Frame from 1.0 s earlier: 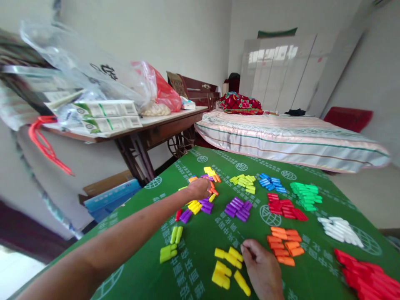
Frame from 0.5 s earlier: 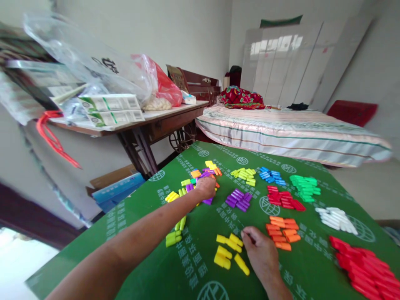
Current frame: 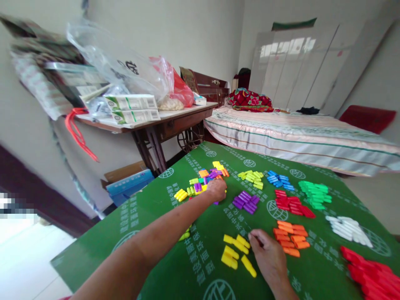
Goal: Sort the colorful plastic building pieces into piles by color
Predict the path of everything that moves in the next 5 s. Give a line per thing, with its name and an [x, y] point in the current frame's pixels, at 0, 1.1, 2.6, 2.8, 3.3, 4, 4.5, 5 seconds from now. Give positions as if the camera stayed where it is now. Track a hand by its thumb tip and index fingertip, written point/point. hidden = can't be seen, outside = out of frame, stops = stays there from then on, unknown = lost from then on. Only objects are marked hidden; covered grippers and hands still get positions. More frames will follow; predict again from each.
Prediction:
small bunch of purple pieces: [216, 202] hidden [220, 203] [220, 199] [223, 199] [228, 197] [232, 194] [236, 191]
left hand: [224, 194]/[224, 191] [216, 208]/[220, 204] [227, 202]/[223, 198] [226, 195]/[221, 195] [216, 205]/[219, 197] [226, 199]/[227, 196] [230, 191]/[229, 192] [234, 188]/[230, 189]

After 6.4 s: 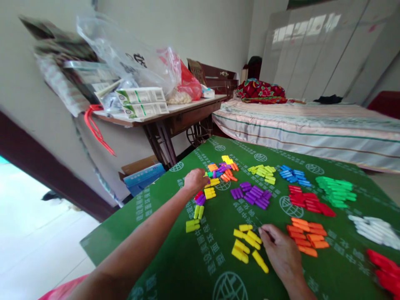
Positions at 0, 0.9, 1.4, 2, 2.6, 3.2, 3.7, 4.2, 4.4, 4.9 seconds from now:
pair of purple pieces: [201, 200] [201, 200] [201, 200] [201, 200] [205, 194] [264, 214] [256, 209] [250, 205] [247, 203] [246, 204]
left hand: [208, 179]/[206, 178] [232, 187]/[231, 188] [238, 185]/[236, 185] [199, 198]/[196, 199] [205, 198]/[202, 197] [241, 206]/[240, 206] [274, 221]/[264, 213] [248, 211]/[248, 208] [243, 205]/[244, 206] [242, 206]/[241, 209]

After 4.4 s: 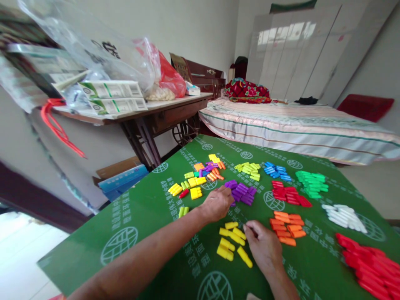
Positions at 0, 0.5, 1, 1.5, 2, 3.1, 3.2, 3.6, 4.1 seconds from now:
bunch of lime green pieces: [183, 212] [183, 212] [183, 212] [183, 212] hidden [163, 226] [166, 227] [179, 228] [189, 216]
left hand: [229, 205]/[230, 205] [228, 206]/[227, 209] [202, 174]/[198, 174] [219, 186]/[218, 187] [225, 194]/[224, 193] [185, 230]/[184, 214] [186, 231]/[187, 212] [189, 230]/[193, 216] [190, 219]/[188, 219]

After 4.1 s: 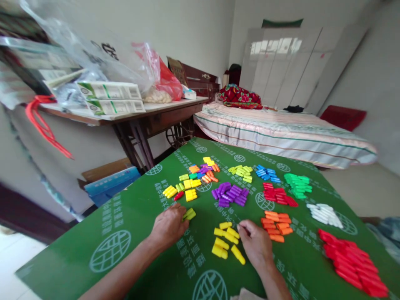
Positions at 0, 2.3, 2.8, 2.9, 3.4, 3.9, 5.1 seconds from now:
bunch of lime green pieces: [189, 215] [239, 161] hidden hidden hidden hidden hidden
bunch of yellow pieces: [191, 189] [191, 189] [191, 189] [191, 189] [191, 189] [191, 189] [205, 224]
left hand: [185, 221]/[183, 221] [241, 163]/[236, 158] [249, 166]/[244, 163] [250, 165]/[243, 163] [234, 165]/[230, 167] [182, 185]/[180, 189] [195, 247]/[203, 227]

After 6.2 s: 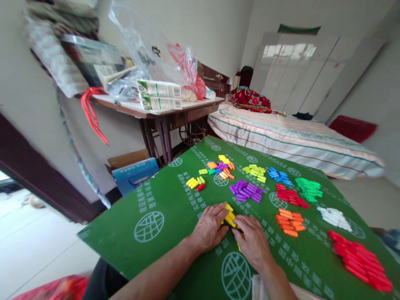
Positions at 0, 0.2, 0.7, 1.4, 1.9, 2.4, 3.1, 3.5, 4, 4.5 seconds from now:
bunch of yellow pieces: [229, 215] [229, 215] [233, 220] [240, 226] [235, 221] stops
loose pile of yellow pieces: [239, 238] [239, 236] [250, 237] [250, 240] [252, 240] [251, 235] stops
red plastic piece: [201, 187] [201, 187] [201, 187] [201, 187] [201, 187] [200, 187] [236, 211] [282, 197] [293, 194] hidden
small row of yellow pieces: [193, 182] [193, 182] [193, 182] [193, 182] [193, 182] [193, 182] [193, 182] [192, 181] [192, 180] [201, 187]
left hand: [225, 230]/[232, 213] [224, 230]/[231, 215] [226, 234]/[232, 212] [241, 249]/[243, 217] [219, 217]/[221, 203] [198, 191]/[196, 186] [235, 212]/[236, 215] [210, 186]/[209, 180] [193, 183]/[191, 178] [201, 191]/[201, 184]
right hand: [237, 229]/[231, 223] [237, 228]/[235, 230] [257, 216]/[255, 215] [255, 218]/[251, 217] [263, 215]/[257, 217] [260, 214]/[256, 217] [244, 216]/[235, 210] [283, 201]/[278, 198] [298, 194]/[292, 192] unknown

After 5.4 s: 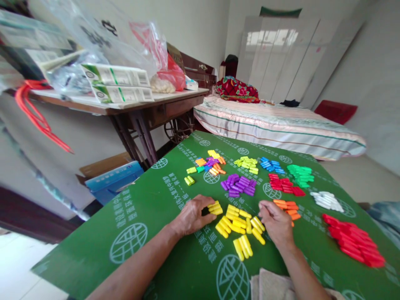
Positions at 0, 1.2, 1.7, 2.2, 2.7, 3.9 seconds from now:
small row of yellow pieces: [215, 208] [214, 219] stops
pair of lime green pieces: [189, 180] [189, 180] [189, 181] [207, 175] [245, 166] hidden
left hand: [214, 217]/[216, 204] [204, 202]/[206, 197] [190, 184]/[188, 178] [209, 178]/[209, 173] [244, 171]/[241, 167] [191, 174]/[191, 173]
right hand: [261, 206]/[258, 205] [250, 211]/[249, 209] [251, 210]/[248, 207] stops

